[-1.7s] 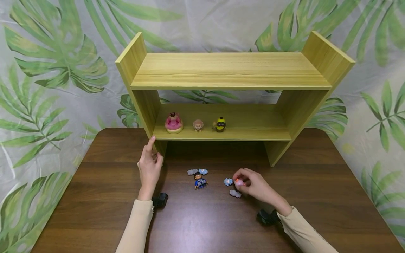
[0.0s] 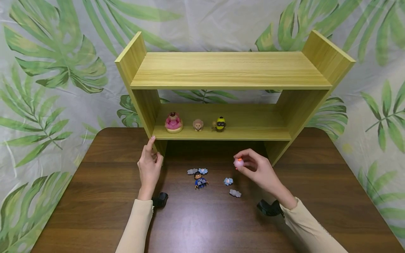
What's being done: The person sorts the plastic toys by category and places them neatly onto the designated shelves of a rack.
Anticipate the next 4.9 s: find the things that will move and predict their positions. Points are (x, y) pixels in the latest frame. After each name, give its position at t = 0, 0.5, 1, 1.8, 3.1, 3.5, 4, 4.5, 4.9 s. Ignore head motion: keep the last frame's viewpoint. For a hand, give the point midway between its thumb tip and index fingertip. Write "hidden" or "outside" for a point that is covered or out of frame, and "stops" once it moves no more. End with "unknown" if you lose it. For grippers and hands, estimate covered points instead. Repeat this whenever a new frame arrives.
pink and orange figurine: (239, 163) (240, 155) (242, 147) (244, 135) (242, 129) stops
right hand: (238, 163) (240, 154) (243, 146) (244, 135) (243, 127) (243, 127) (246, 128) (253, 131) (254, 138)

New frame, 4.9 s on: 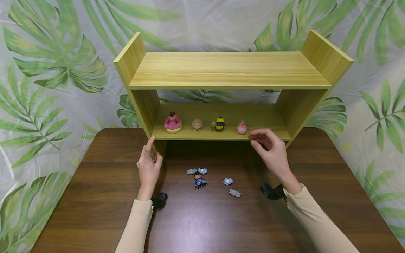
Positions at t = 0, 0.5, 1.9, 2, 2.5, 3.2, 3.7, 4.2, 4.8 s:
light blue figurine: (228, 181) (228, 181) (228, 181) (228, 181) (227, 182) (227, 183) (227, 180) (228, 174) (232, 166)
right hand: (253, 138) (248, 149) (228, 175) (228, 177) (228, 180) (228, 182) (228, 180) (228, 173) (232, 165)

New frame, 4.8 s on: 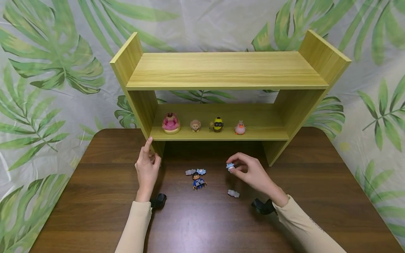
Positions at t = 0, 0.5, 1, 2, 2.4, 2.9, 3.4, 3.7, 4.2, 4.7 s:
light blue figurine: (230, 167) (236, 159) (244, 150) (257, 139) (262, 133) (265, 128) stops
right hand: (231, 166) (236, 159) (246, 150) (259, 138) (264, 132) (266, 128) stops

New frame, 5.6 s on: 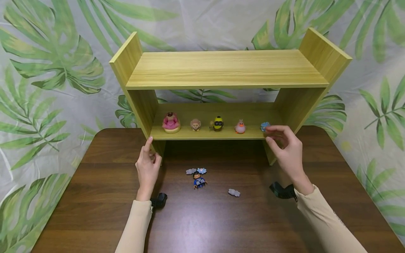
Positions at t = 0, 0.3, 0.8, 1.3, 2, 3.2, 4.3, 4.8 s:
gray bunny figurine: (234, 193) (234, 193) (234, 193) (234, 193) (234, 193) (232, 193) (230, 183) (228, 175)
right hand: (269, 134) (263, 142) (252, 157) (244, 167) (234, 186) (231, 192) (229, 181) (229, 175)

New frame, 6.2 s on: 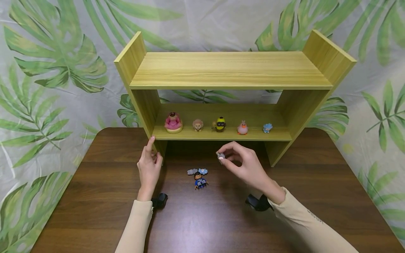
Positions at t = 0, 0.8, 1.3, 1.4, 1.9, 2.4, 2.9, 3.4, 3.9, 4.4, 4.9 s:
gray bunny figurine: (221, 157) (216, 144) (209, 134) (207, 132) (200, 123) (194, 111) (185, 99) (174, 83) (166, 75) (157, 67) (155, 66)
right hand: (223, 157) (218, 143) (211, 134) (209, 133) (203, 123) (197, 110) (188, 98) (177, 83) (168, 73) (157, 65) (156, 65)

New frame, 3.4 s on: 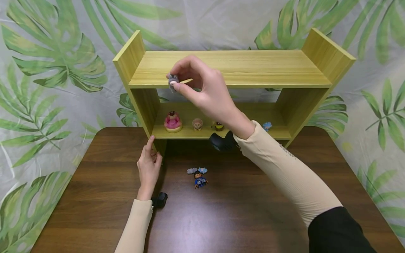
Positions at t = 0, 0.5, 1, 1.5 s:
gray bunny figurine: (173, 82) (165, 74) (156, 66) (154, 65)
right hand: (176, 81) (167, 72) (156, 64) (155, 64)

